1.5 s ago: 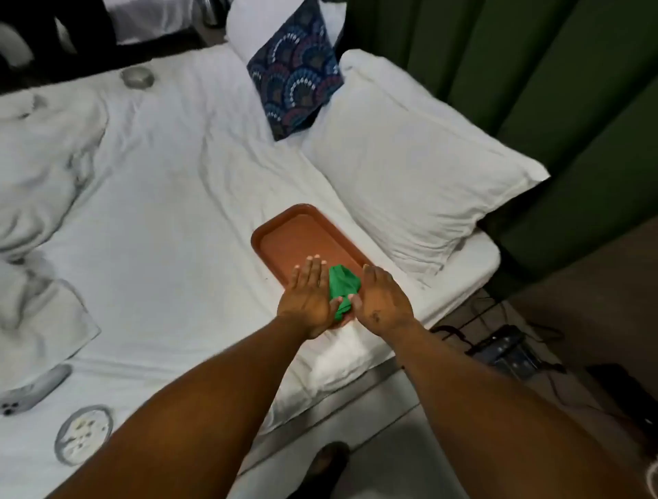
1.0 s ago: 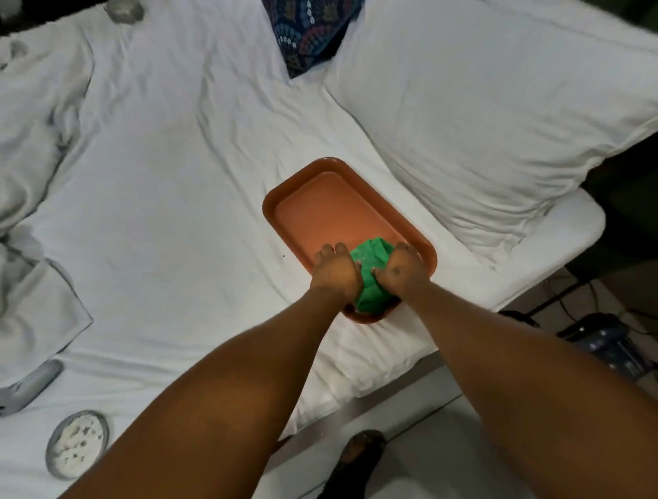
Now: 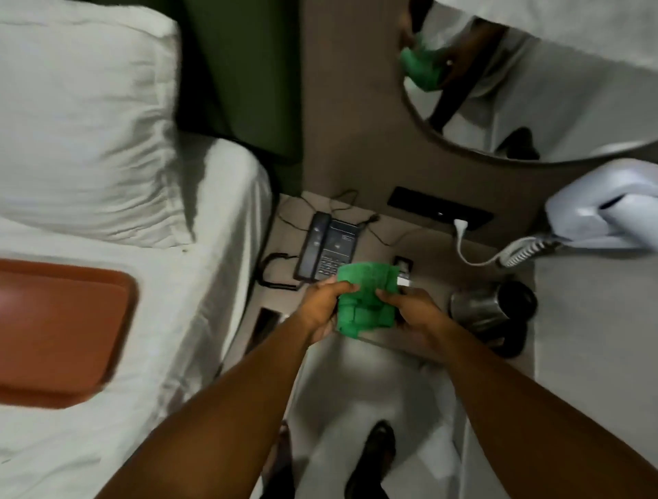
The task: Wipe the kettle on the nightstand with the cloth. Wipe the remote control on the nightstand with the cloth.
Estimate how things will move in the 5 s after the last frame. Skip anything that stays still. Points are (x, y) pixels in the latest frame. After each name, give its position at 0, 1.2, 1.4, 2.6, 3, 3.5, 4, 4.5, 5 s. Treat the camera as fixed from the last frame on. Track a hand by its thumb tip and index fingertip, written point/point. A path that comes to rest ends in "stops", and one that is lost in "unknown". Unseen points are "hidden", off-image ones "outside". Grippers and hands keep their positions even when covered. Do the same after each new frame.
green cloth: (366, 297) (468, 295) (464, 303) (494, 300) (481, 286) (479, 287) (428, 304) (426, 270) (397, 262)
left hand: (361, 293)/(367, 284) (466, 290)/(465, 283) (465, 291)/(465, 284) (493, 302)/(492, 287) (479, 278)/(484, 275) (487, 278)/(477, 271) (412, 297)/(414, 294) (399, 297)/(386, 292) (404, 314)/(386, 300)
right hand: (378, 296)/(377, 294) (515, 272)/(516, 263) (516, 271)/(516, 262) (521, 272)/(520, 262) (520, 271)/(521, 263) (522, 271)/(520, 263) (459, 271)/(483, 258) (428, 269)/(425, 264) (403, 274)/(399, 261)

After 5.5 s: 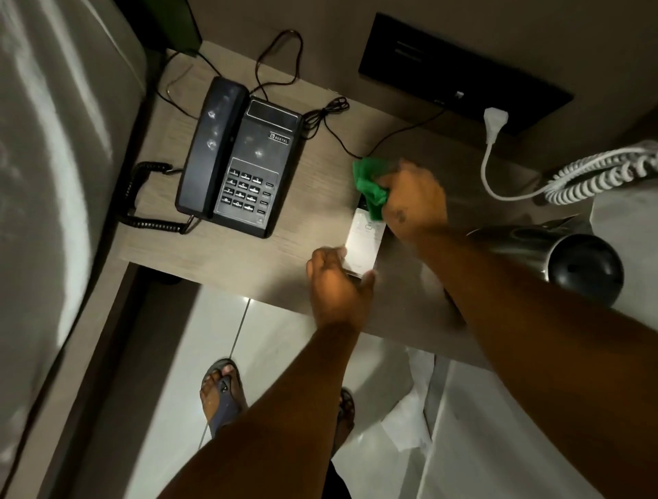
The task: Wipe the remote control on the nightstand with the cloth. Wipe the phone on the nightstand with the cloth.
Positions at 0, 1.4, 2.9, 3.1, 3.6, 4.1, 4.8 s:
green cloth: (371, 185) (360, 226) (260, 125) (281, 156) (281, 136) (231, 134) (217, 98)
left hand: (372, 275)/(344, 254) (372, 273)/(345, 250) (270, 219)/(176, 173) (269, 220)/(177, 173) (271, 221)/(178, 176) stops
right hand: (385, 192)/(381, 179) (375, 244)/(363, 214) (285, 166)/(256, 140) (303, 179)/(278, 159) (301, 159)/(279, 139) (246, 177)/(222, 151) (228, 120)/(216, 96)

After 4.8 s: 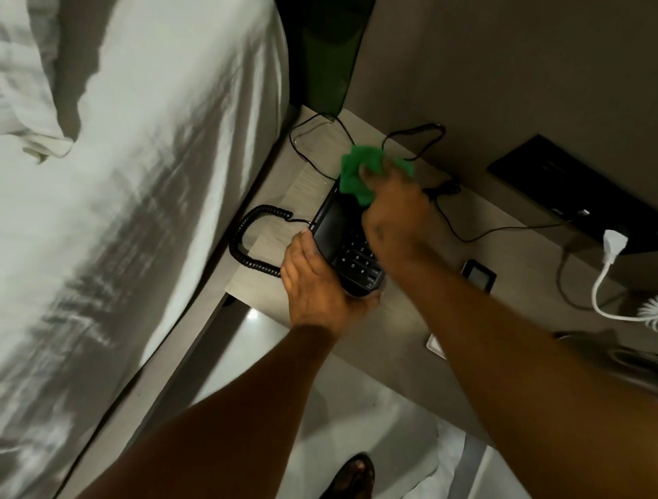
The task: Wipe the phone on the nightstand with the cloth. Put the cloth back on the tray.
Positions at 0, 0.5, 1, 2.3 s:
green cloth: (368, 172) (353, 196) (392, 240) outside
left hand: (380, 291)/(303, 231) (381, 290)/(307, 231) (384, 294)/(307, 231) outside
right hand: (375, 193)/(365, 168) (357, 224)/(342, 197) (384, 271)/(380, 251) outside

